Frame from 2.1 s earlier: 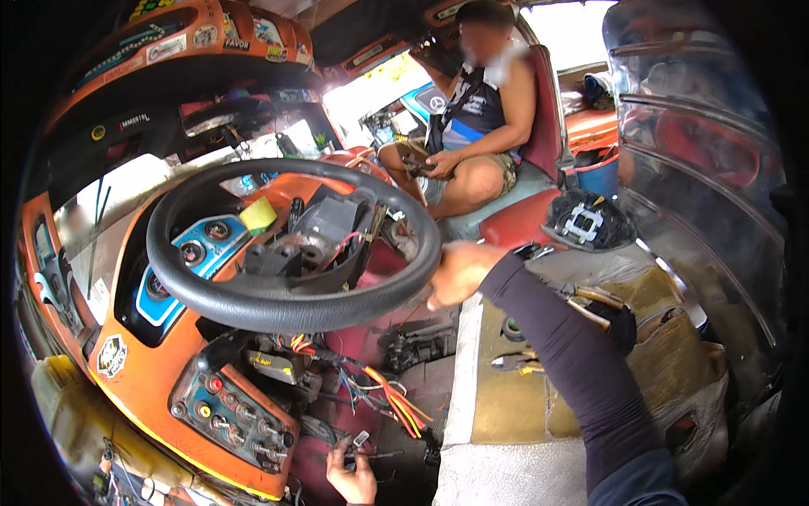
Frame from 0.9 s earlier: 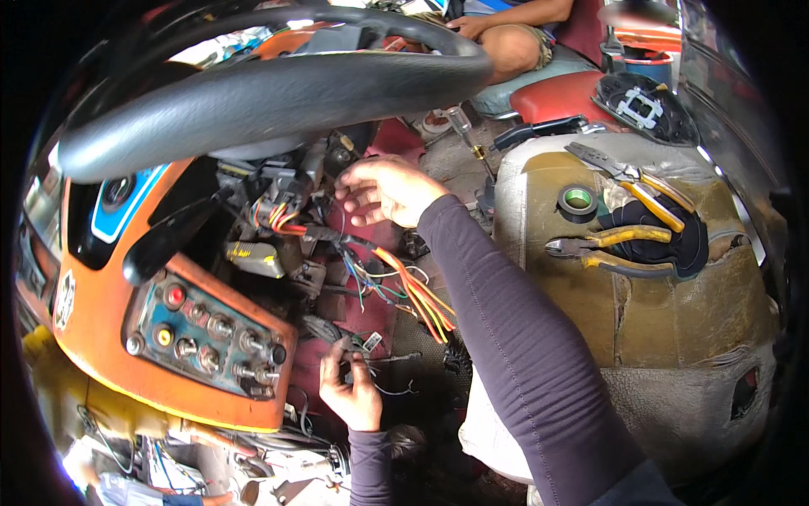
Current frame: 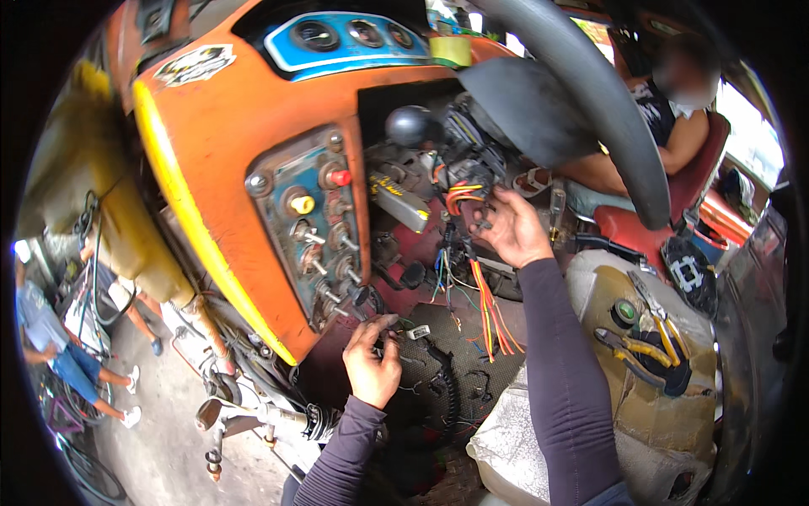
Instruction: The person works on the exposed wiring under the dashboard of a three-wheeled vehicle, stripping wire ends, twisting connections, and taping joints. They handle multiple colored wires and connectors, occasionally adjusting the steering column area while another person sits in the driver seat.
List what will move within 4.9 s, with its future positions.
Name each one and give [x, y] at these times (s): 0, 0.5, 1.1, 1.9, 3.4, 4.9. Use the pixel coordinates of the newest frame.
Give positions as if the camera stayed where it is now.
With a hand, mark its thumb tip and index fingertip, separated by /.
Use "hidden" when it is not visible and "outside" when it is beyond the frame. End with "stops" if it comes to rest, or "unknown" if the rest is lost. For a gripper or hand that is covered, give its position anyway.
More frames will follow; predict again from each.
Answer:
right hand: [498, 189]/[485, 190] [498, 197]/[485, 192] [489, 201]/[483, 196] [470, 198]/[468, 204] [481, 215]/[467, 198] [476, 201]/[473, 188]

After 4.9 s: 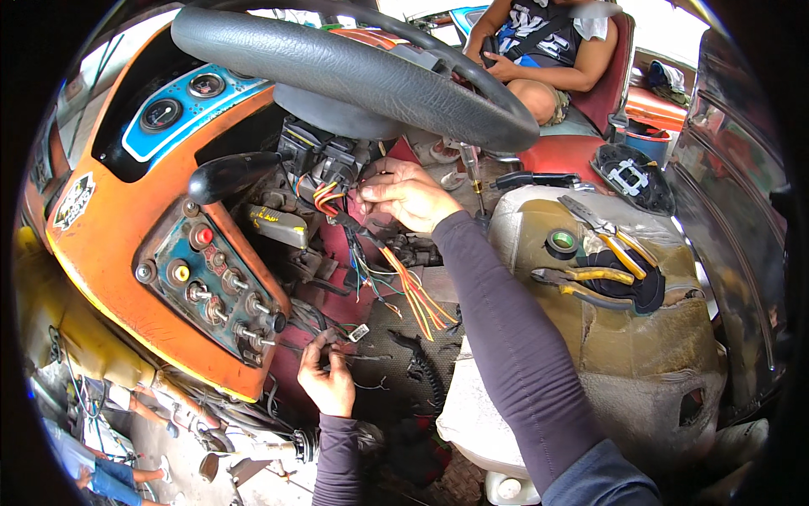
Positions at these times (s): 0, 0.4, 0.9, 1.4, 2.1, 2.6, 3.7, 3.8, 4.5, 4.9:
right hand: [366, 190]/[362, 179] [363, 189]/[362, 179] [352, 193]/[352, 188] [351, 192]/[351, 193] [357, 190]/[356, 192] [359, 189]/[360, 193] [361, 187]/[358, 196] [358, 187]/[356, 196] [348, 184]/[347, 193] [353, 188]/[351, 196]

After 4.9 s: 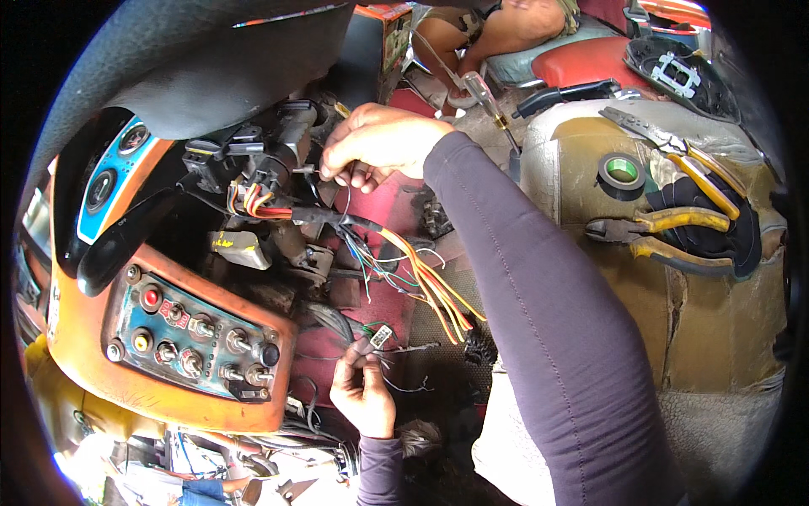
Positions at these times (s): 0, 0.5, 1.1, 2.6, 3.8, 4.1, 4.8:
taped harness of red, orange and yellow wires: [363, 224] [363, 224] [363, 224] [363, 224] [363, 224] [363, 224] [441, 308]
left hand: [370, 356]/[362, 341] [374, 356]/[368, 339] [351, 315]/[338, 293] [420, 392]/[419, 375] [349, 246]/[295, 206] [373, 246]/[301, 201] [402, 243]/[312, 198]
right hand: [321, 171]/[325, 180] [339, 172]/[344, 182] [376, 118]/[382, 129] [395, 151]/[405, 154] [414, 154]/[423, 152] [425, 151]/[431, 153] [462, 145]/[463, 128]

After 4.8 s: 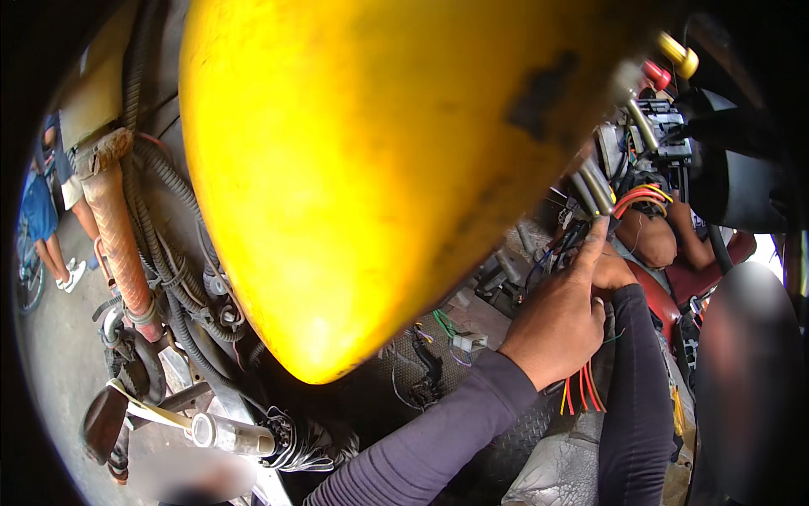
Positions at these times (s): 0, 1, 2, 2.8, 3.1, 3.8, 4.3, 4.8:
taped harness of red, orange and yellow wires: [584, 369] [577, 254] [594, 265] [572, 245] [560, 249] [546, 242] [560, 254] [560, 254]
left hand: [588, 302]/[587, 203] [598, 207]/[583, 183] [601, 249]/[579, 183] [578, 205]/[558, 183] [566, 220]/[536, 173] [541, 241]/[524, 236] [502, 303]/[492, 274] [460, 363]/[474, 326]
right hand: [574, 261]/[576, 250] [578, 240]/[576, 246] [576, 245]/[576, 248] [571, 248]/[569, 247] [571, 249]/[569, 248] [570, 251]/[569, 251] [576, 249]/[578, 257] [568, 248]/[568, 248]

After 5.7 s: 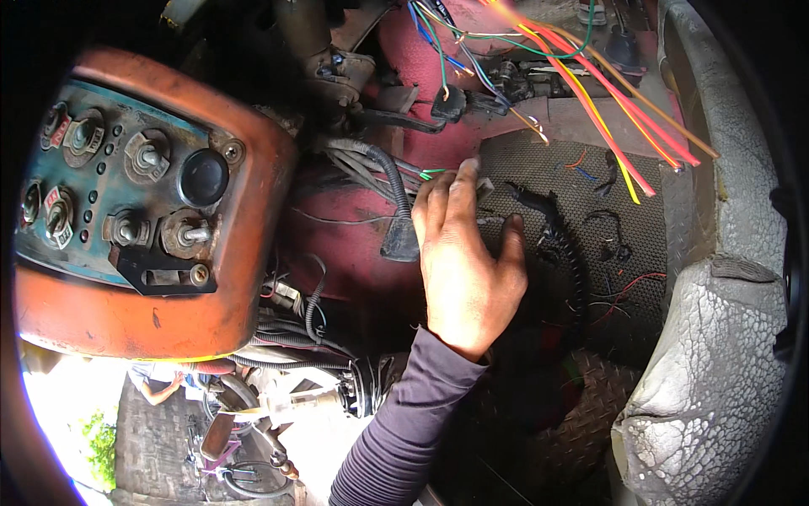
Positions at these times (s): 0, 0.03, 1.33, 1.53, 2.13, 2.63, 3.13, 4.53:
left hand: [503, 223]/[471, 164] [503, 223]/[470, 164] [309, 158]/[304, 140] [309, 167]/[294, 147] [456, 387]/[464, 364] [458, 441]/[457, 426] [470, 432]/[469, 415] [511, 449]/[517, 435]

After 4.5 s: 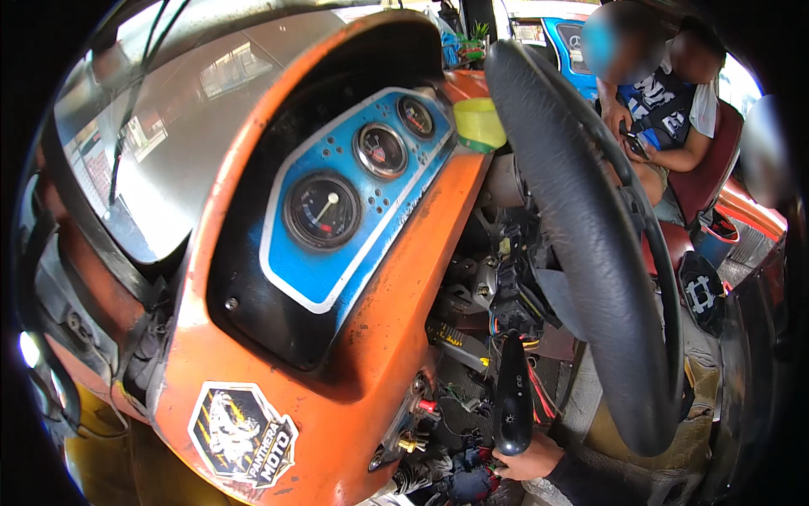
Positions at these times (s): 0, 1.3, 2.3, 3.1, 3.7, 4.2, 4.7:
left hand: outside outside/[469, 505] outside [455, 501]/[455, 494] [445, 505]/[446, 496] outside [584, 451]/[592, 435]
right hand: [495, 470]/[497, 455] [503, 471]/[500, 453] [442, 464]/[443, 452] [479, 436]/[474, 427] [714, 251]/[720, 245] [664, 297]/[654, 299] [703, 307]/[689, 301]

